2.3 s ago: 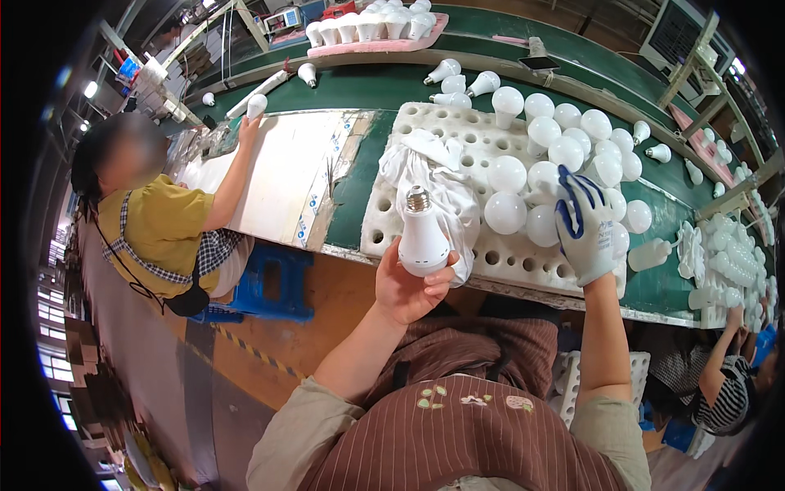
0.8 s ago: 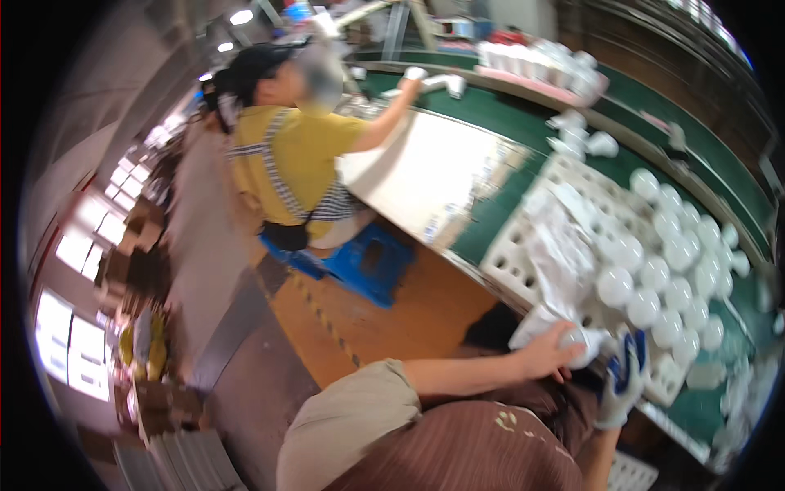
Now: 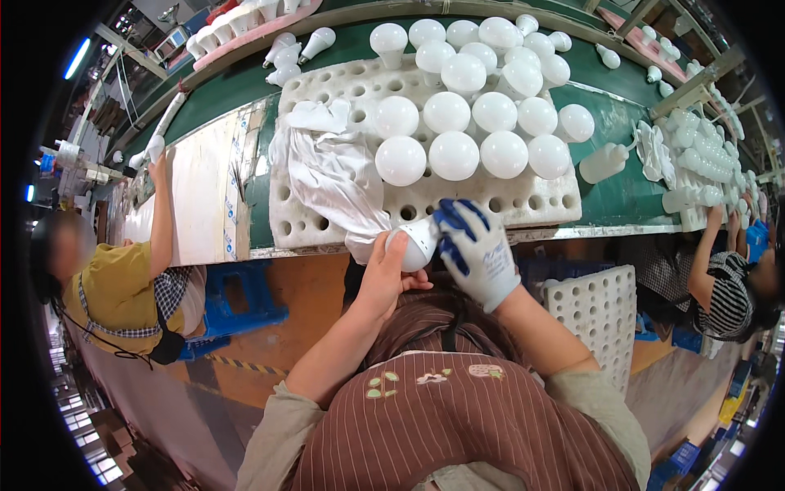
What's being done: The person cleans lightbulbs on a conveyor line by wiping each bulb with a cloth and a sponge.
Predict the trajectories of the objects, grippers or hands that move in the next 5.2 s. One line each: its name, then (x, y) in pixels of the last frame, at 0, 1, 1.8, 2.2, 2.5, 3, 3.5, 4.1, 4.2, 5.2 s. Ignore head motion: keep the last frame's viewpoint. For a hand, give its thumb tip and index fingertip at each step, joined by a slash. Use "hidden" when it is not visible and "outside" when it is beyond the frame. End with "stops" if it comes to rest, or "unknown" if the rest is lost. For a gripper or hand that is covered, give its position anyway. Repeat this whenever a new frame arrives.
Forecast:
white lightbulb: (415, 243) (386, 241) (281, 265) (262, 259) (308, 233) (307, 228) (350, 224) (349, 217) (335, 184) (343, 245)
white cloth: (334, 172) (334, 172) (334, 172) (337, 165) (323, 233) (387, 209) (414, 199) (434, 217) (396, 214) (415, 220)
small white sponge: (439, 223) (481, 188) (473, 122) stops
left hand: (397, 232)/(409, 237) (363, 240)/(416, 248) (263, 257)/(314, 243) (268, 256)/(269, 235) (312, 212)/(319, 193) (353, 234)/(321, 184) (349, 215)/(364, 188) (326, 213)/(366, 185) (359, 208)/(338, 170) (378, 280)/(326, 206)
right hand: (449, 249)/(443, 217) (495, 218)/(498, 175) (389, 196)/(371, 143) (348, 179)/(337, 162) (320, 231)/(307, 190) (378, 153)/(371, 141) (431, 165)/(424, 125) (406, 172)/(405, 130) (390, 179)/(406, 131) (394, 166)/(386, 142)

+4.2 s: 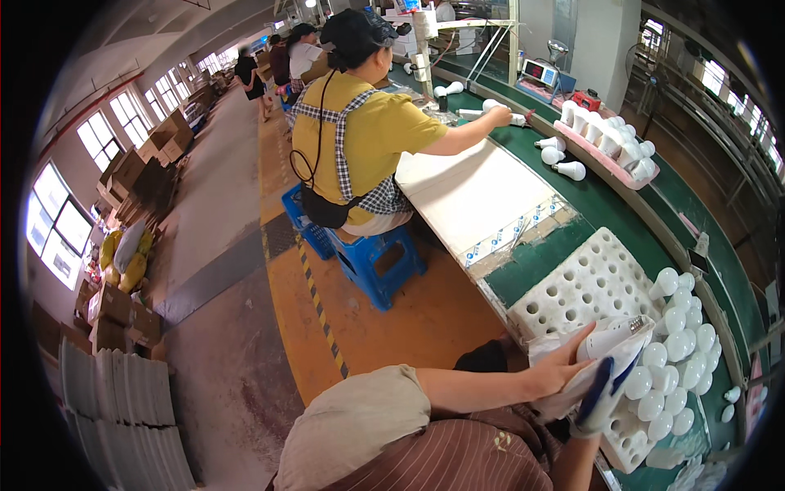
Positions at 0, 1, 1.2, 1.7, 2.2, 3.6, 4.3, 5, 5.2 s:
white lightbulb: (607, 340) (629, 368) (644, 368) (657, 295) (676, 284) stops
white lightbulb: (665, 282) (665, 282) (665, 282) (665, 282) (665, 282) (526, 324) (577, 386) (577, 394) (580, 393)
white cloth: (577, 374) (592, 392) (591, 385) (558, 387) (556, 385) (576, 310) stops
small white sponge: (660, 376) (660, 376) (660, 376) (660, 376) (660, 376) (657, 366) (595, 401) stops
left hand: (593, 359)/(597, 325) (553, 399)/(578, 336) (556, 396)/(577, 337) (592, 292)/(586, 259) (654, 284)/(643, 251) (519, 340)/(527, 296) (561, 402)/(582, 367) (555, 404)/(591, 372) (560, 404)/(596, 375)
right hand: (609, 361)/(633, 345) (626, 361)/(633, 346) (635, 374)/(631, 348) (580, 390)/(591, 375) (574, 392)/(587, 379) (646, 361)/(670, 340) (585, 411)/(604, 401) (580, 416)/(601, 400) (581, 419)/(604, 403)

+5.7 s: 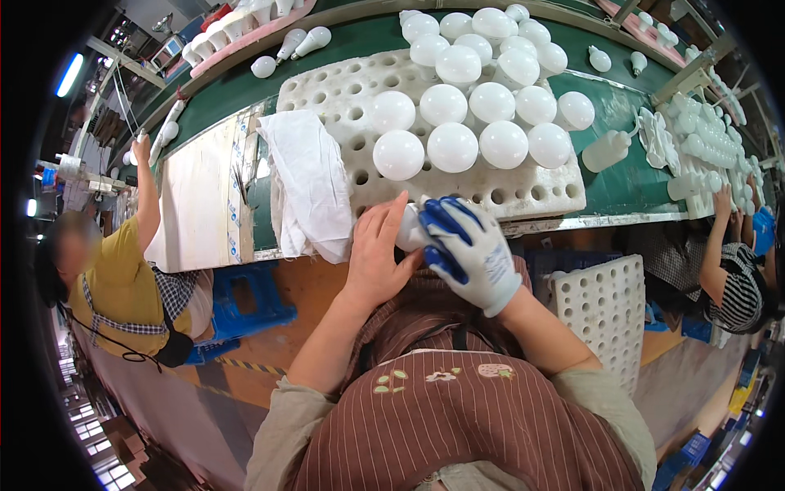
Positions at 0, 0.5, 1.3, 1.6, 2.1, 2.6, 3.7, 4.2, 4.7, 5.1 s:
white lightbulb: (413, 227) (415, 227) (418, 222) (423, 219) (434, 235) (406, 230) (235, 267) (265, 261) (235, 277) (337, 279)
white cloth: (308, 184) (308, 184) (308, 184) (308, 184) (308, 184) (308, 184) (311, 183) (302, 253) (382, 212) (318, 253)
small white sponge: (421, 221) (428, 219) (441, 215) (452, 211) (465, 213) (440, 200) (470, 114) stops
left hand: (422, 252)/(401, 193) (424, 254)/(406, 194) (420, 254)/(403, 193) (418, 247)/(406, 192) (429, 265)/(417, 213) (364, 249)/(417, 219) (231, 278)/(262, 244) (286, 248)/(285, 223) (252, 285)/(253, 217) (319, 226)/(358, 214)
right hand: (437, 256)/(433, 220) (431, 264)/(426, 228) (455, 242)/(452, 202) (461, 230)/(457, 198) (478, 224)/(471, 195) (450, 227)/(440, 173) (299, 193)/(290, 145) (309, 260)/(290, 218) (375, 205)/(358, 165) (302, 222)/(293, 219)

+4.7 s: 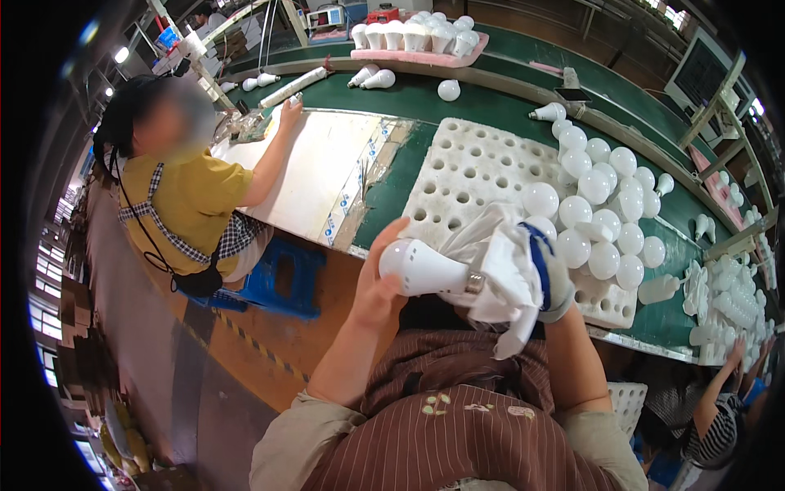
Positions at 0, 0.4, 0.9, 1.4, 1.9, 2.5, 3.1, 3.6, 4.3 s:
white lightbulb: (421, 268) (463, 308) (469, 251) (456, 251) (442, 240) (459, 268) (593, 111) stops
white cloth: (500, 273) (447, 281) (462, 261) (500, 237) (489, 256) (481, 282) (472, 255) hidden hidden
left hand: (398, 278)/(403, 220) (450, 259)/(478, 264) (469, 283)/(449, 237) (455, 286)/(456, 233) (449, 261)/(414, 206) (442, 286)/(437, 246) (510, 104)/(484, 87) (715, 292)/(612, 73) (686, 397)/(594, 89)
right hand: (502, 265)/(507, 229) (457, 251)/(441, 242) (475, 243)/(491, 198) (520, 220)/(498, 206) (511, 244)/(501, 231) (486, 272)/(490, 250) (482, 283)/(488, 260) stops

